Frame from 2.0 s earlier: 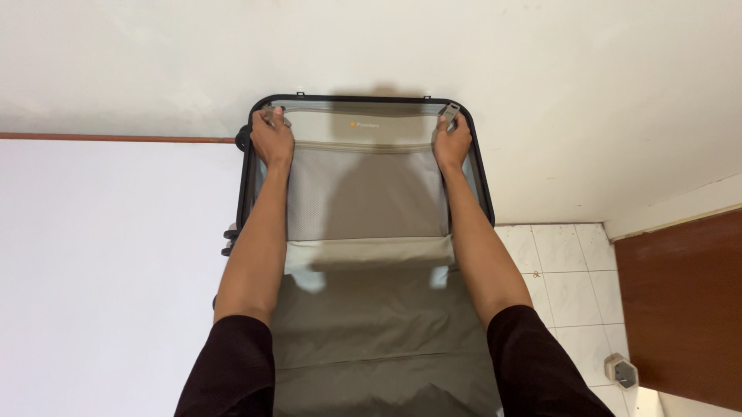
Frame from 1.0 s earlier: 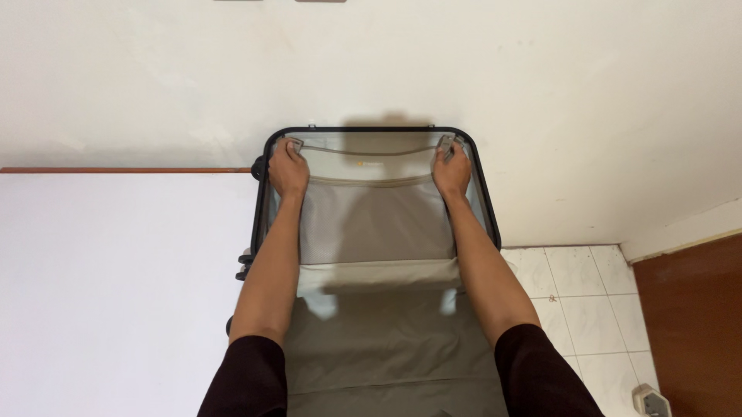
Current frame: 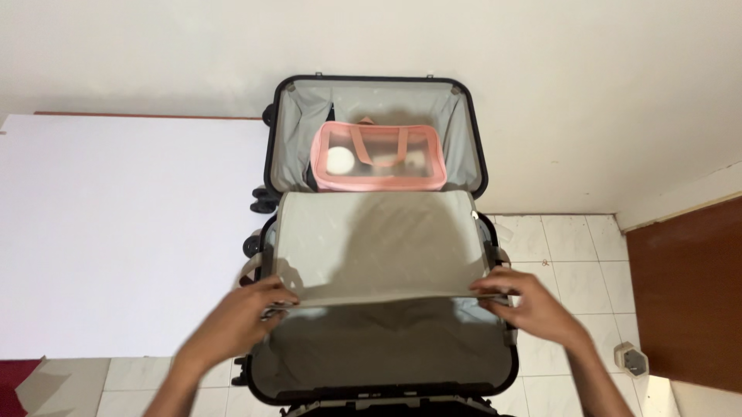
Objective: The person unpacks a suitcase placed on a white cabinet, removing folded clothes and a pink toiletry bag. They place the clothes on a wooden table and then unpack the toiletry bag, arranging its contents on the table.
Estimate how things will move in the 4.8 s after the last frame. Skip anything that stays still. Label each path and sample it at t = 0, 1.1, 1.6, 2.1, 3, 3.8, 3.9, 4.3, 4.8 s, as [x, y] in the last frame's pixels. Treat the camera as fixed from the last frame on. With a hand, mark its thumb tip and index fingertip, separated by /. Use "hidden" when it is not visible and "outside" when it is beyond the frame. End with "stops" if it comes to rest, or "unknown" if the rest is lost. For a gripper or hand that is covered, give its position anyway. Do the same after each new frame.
grey suitcase divider flap: [380, 248] [395, 259] stops
pink toiletry bag: [378, 156] [399, 164] [406, 144] [444, 196] [398, 282] [320, 401] outside outside outside
white jar with black lid: [340, 160] [340, 160] [370, 171] hidden hidden hidden hidden hidden hidden
left hand: [282, 320]/[297, 302] [328, 297]/[328, 291] [326, 287]/[328, 277] [337, 220]/[306, 181] [327, 293]/[320, 268] outside/[242, 400] outside outside outside
right hand: [482, 306]/[468, 287] [448, 161]/[453, 170] [458, 133]/[463, 140] [527, 218]/[526, 217] [477, 298]/[475, 281] [433, 353]/[435, 333] [416, 365]/[417, 342] outside outside

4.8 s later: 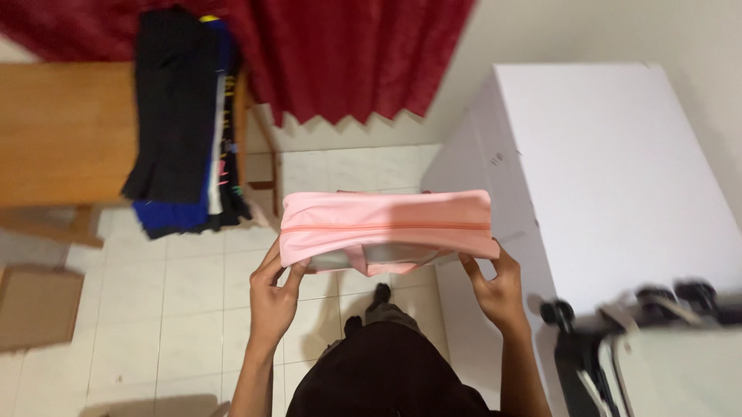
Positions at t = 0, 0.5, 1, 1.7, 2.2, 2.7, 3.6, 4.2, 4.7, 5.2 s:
pink toiletry bag: [387, 231] [250, 196] [128, 202] outside outside outside outside outside outside outside
left hand: [306, 256]/[308, 242] [171, 243]/[169, 229] [55, 261]/[47, 252] outside outside outside outside outside outside outside
right hand: [462, 252]/[466, 239] [317, 185]/[320, 177] [189, 177]/[191, 164] outside/[0, 171] outside outside [16, 83]/[28, 88] [32, 97]/[41, 102] [10, 92]/[17, 93] outside

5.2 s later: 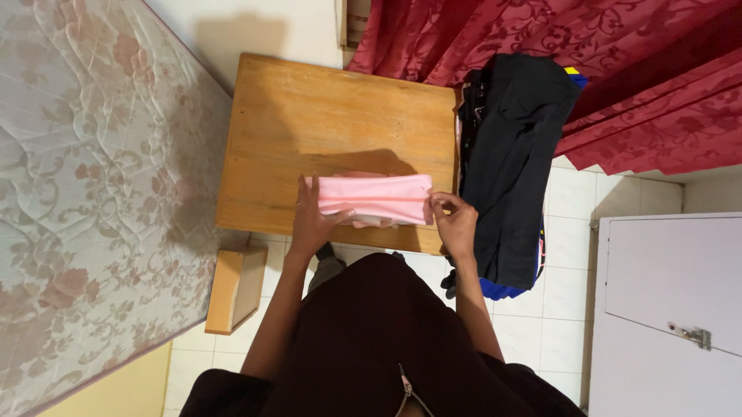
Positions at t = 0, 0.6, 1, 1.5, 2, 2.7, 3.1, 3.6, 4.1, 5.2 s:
pink toiletry bag: [369, 199] [386, 197] [390, 200] [390, 194] [400, 204] [394, 202] [396, 199] [396, 201] [397, 201] [413, 201]
left hand: [355, 213]/[315, 171] [369, 212]/[341, 170] [361, 212]/[349, 169] [342, 193]/[336, 176] [347, 194]/[342, 186] [317, 198]/[315, 194] [368, 197]/[367, 198] [364, 192]/[377, 177] [366, 187]/[380, 174] [384, 181]/[375, 154]
right hand: [435, 200]/[435, 194] [416, 196]/[416, 188] [362, 198]/[361, 190] [348, 204]/[348, 196] [386, 207]/[389, 181] [389, 218]/[391, 182] [384, 212]/[381, 177] [362, 202]/[363, 191] [360, 203]/[358, 193] [372, 204]/[390, 156]

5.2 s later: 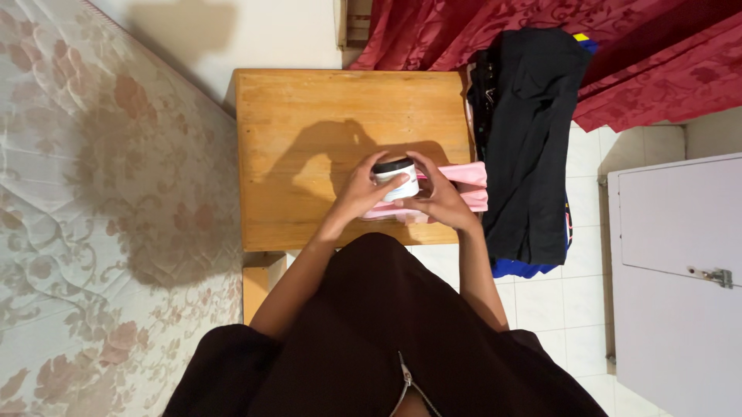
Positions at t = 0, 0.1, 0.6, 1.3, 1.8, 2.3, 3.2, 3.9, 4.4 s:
white jar with black lid: [395, 178] [389, 178] [336, 190] [297, 216] [288, 215] [281, 214] stops
bright pink tube with green cap: [420, 185] [420, 185] [420, 185] [420, 185] [420, 185] hidden hidden hidden [443, 194]
left hand: [407, 180]/[393, 154] [402, 183]/[391, 155] [349, 209]/[316, 169] [304, 229]/[274, 206] [295, 228]/[266, 205] [320, 206]/[311, 188] [430, 197]/[435, 189] [423, 202]/[430, 175] [437, 193]/[437, 186]
right hand: [400, 206]/[409, 154] [392, 208]/[402, 149] [342, 225]/[339, 167] [302, 234]/[289, 201] [298, 238]/[283, 200] [369, 191]/[359, 192] [437, 193]/[434, 179] [436, 184]/[435, 178] [445, 190]/[443, 187]

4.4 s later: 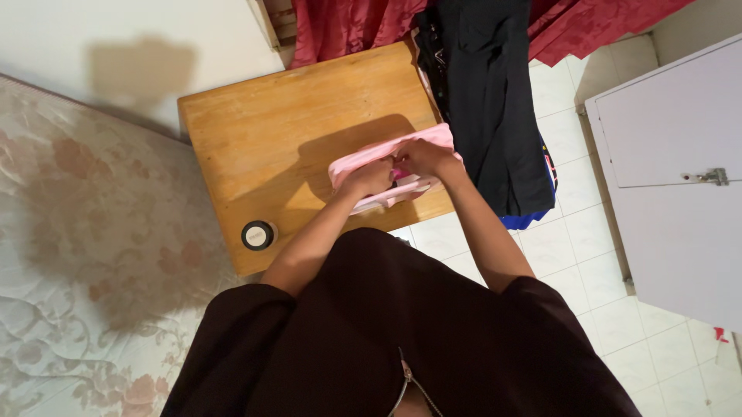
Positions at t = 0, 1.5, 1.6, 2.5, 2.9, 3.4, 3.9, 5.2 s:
white jar with black lid: [259, 235] [259, 235] [259, 235] [241, 231] [242, 229] [229, 233] stops
bright pink tube with green cap: [400, 173] [281, 190] [270, 197] [275, 232] stops
left hand: [393, 173]/[393, 165] [273, 194]/[270, 191] [261, 200]/[253, 196] [247, 240]/[213, 230] [247, 234]/[212, 225] [270, 200]/[270, 200] [388, 179]/[388, 182] [404, 160]/[402, 154]
right hand: [401, 168]/[399, 165] [287, 186]/[285, 181] [279, 193]/[277, 188] [286, 229]/[281, 224] [287, 231]/[283, 227] [299, 224]/[292, 216] [425, 160]/[424, 162] [415, 169]/[404, 151]

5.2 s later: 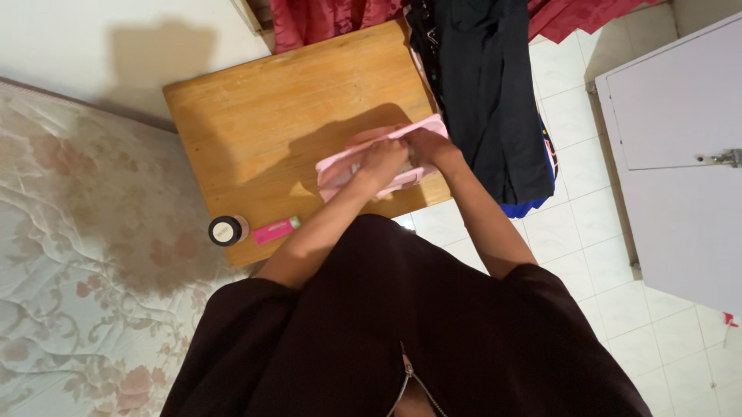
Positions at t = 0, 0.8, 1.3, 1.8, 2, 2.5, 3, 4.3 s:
pink toiletry bag: [384, 158] [369, 164] stops
cream tube with black cap: hidden [388, 150] [332, 165] [237, 212] [235, 223] [251, 207] [232, 206] [241, 197]
white tube with green label and black cap: hidden hidden hidden [394, 146] [394, 146] [394, 146] [394, 146] [369, 162]
left hand: [402, 154]/[401, 148] [369, 154]/[364, 143] [314, 166]/[306, 157] [223, 215]/[205, 205] [232, 225]/[196, 216] [259, 214]/[252, 196] [253, 193]/[245, 181] [358, 137]/[355, 135]
right hand: [415, 162]/[403, 142] [407, 156]/[405, 134] [356, 164]/[360, 142] [267, 206]/[266, 185] [265, 217]/[266, 200] [266, 201]/[267, 187] [263, 194]/[257, 181] [375, 153]/[364, 134]

